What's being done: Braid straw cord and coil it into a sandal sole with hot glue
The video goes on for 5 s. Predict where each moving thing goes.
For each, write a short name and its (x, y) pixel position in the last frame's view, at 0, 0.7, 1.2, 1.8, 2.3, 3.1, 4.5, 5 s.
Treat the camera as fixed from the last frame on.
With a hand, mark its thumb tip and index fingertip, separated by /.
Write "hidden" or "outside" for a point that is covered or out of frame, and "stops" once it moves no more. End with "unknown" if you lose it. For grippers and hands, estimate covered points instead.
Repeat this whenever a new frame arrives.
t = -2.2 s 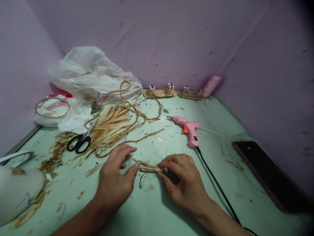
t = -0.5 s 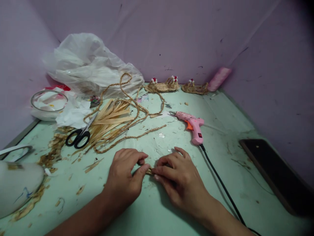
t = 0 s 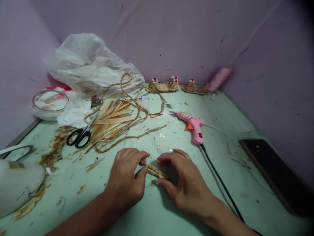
small folded straw braid sole: (154, 171) (157, 168) (156, 168) (156, 166) (157, 165) (159, 162) (153, 159) (154, 151)
left hand: (142, 166)/(149, 157) (143, 166)/(149, 157) (144, 165)/(149, 156) (145, 165)/(149, 156) (148, 163)/(149, 156) (61, 122)/(58, 118) (148, 148)/(149, 150) (145, 157)/(151, 154)
right hand: (160, 179)/(160, 163) (233, 138)/(230, 144) (188, 157)/(185, 153) (163, 175)/(163, 162) (211, 142)/(185, 136) (165, 171)/(155, 172) (150, 151)/(151, 153) (183, 124)/(180, 131)

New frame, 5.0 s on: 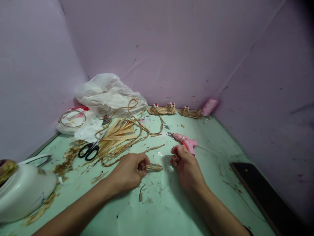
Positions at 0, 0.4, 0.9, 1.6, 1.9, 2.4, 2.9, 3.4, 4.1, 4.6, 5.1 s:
small folded straw braid sole: (153, 168) (150, 166) (147, 165) (158, 185) (159, 183) (160, 185) (159, 187) (158, 188) (160, 190) (160, 188) (161, 187)
left hand: (144, 172)/(150, 171) (143, 166)/(143, 172) (139, 155)/(136, 163) (151, 185)/(156, 180) (154, 183)/(157, 182) (154, 175)/(153, 176) (153, 178)/(154, 181) (151, 177)/(152, 176) (149, 182)/(156, 186) (152, 179)/(157, 185) (152, 179)/(156, 185)
right hand: (177, 145)/(175, 151) (158, 168)/(159, 153) (159, 170)/(154, 157) (166, 185)/(164, 178) (174, 186)/(170, 178) (169, 183)/(164, 180) (169, 184)/(164, 182) (169, 184)/(164, 181) (171, 185)/(166, 181) (168, 185)/(165, 178) (171, 185)/(166, 178)

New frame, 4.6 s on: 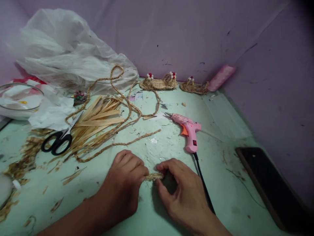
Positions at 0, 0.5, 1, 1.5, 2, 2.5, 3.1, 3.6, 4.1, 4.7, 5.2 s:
small folded straw braid sole: (153, 176) (154, 176) (154, 173) (147, 170) stops
left hand: (142, 176)/(148, 181) (141, 175)/(147, 181) (141, 176)/(144, 181) (124, 155)/(127, 153) (150, 170)/(152, 173) (71, 107)/(62, 134) (127, 152)/(125, 158) (102, 131)/(92, 152) (82, 122)/(79, 145) (124, 149)/(131, 140) (136, 166)/(151, 151)
right hand: (162, 180)/(159, 173) (165, 180)/(160, 170) (167, 179)/(162, 178) (167, 179)/(166, 164) (140, 189)/(157, 151) (135, 168)/(141, 131) (126, 177)/(133, 140) (122, 183)/(122, 148) (116, 190)/(121, 144) (131, 148)/(133, 137) (136, 153)/(139, 165)

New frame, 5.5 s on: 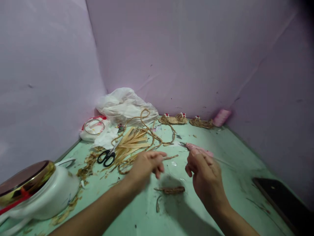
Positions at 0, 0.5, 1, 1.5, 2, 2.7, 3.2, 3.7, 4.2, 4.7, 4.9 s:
small folded straw braid sole: (172, 191) (172, 191) (176, 192) (177, 199) (175, 198) (174, 194) (174, 190) (179, 195) (176, 191) (168, 180) (167, 179)
left hand: (167, 157)/(167, 157) (158, 162)/(159, 161) (168, 188)/(171, 191) (167, 188)/(171, 192) (165, 188)/(169, 195) (166, 187)/(170, 192) (179, 184)/(177, 196) (189, 197)/(185, 208) (187, 194)/(179, 203) (175, 181)/(171, 187) (174, 181)/(171, 186)
right hand: (193, 149)/(195, 167) (205, 170)/(200, 163) (188, 189)/(181, 185) (188, 199)/(183, 192) (187, 194)/(181, 193) (183, 194)/(181, 190) (181, 199)/(179, 192) (191, 182)/(185, 185) (215, 171)/(210, 166) (201, 163)/(210, 169) (204, 164)/(207, 166)

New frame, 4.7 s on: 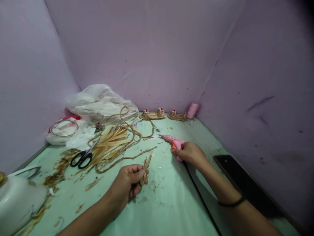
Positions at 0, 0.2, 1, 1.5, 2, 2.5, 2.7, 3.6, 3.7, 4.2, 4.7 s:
small folded straw braid sole: (146, 170) (144, 170) (146, 165) (146, 169) (146, 169) (146, 169) (147, 169) (147, 171) (148, 171) (150, 173) (153, 177)
pink hot glue gun: (177, 143) (180, 140) (185, 167) (183, 171) (183, 171) (185, 170) (185, 170) (188, 164) (191, 152) (185, 146) (185, 148)
left hand: (148, 169)/(147, 176) (147, 170)/(146, 175) (148, 167)/(145, 178) (148, 168)/(146, 175) (149, 169)/(146, 177) (150, 169)/(146, 177) (151, 168)/(146, 177) (150, 171)/(147, 179) (150, 171)/(147, 173) (150, 172)/(146, 181) (153, 176)/(152, 184)
right hand: (175, 151)/(181, 155) (177, 151)/(178, 153) (180, 181)/(176, 181) (178, 183)/(177, 188) (177, 184)/(179, 190) (179, 183)/(181, 190) (179, 184)/(182, 190) (182, 177)/(179, 180) (184, 161)/(184, 166) (184, 156)/(184, 153) (163, 172)/(164, 173)

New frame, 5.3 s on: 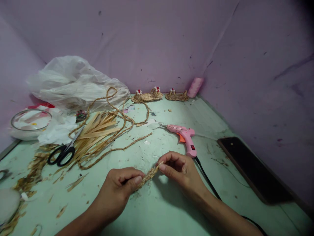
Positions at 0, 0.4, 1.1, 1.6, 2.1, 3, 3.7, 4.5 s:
small folded straw braid sole: (149, 175) (150, 182) (147, 190) (145, 174) (145, 177) (146, 178) (147, 177) (146, 163)
left hand: (145, 177)/(146, 186) (144, 177)/(147, 186) (139, 183)/(144, 192) (139, 171)/(143, 175) (142, 173)/(144, 177) (133, 169)/(135, 165) (138, 178)/(140, 184) (143, 168)/(143, 170)
right hand: (157, 167)/(160, 168) (158, 173)/(160, 172) (155, 191)/(151, 172) (159, 172)/(150, 170) (153, 181)/(151, 178) (156, 178)/(154, 176) (155, 178)/(151, 181) (157, 169)/(156, 168)

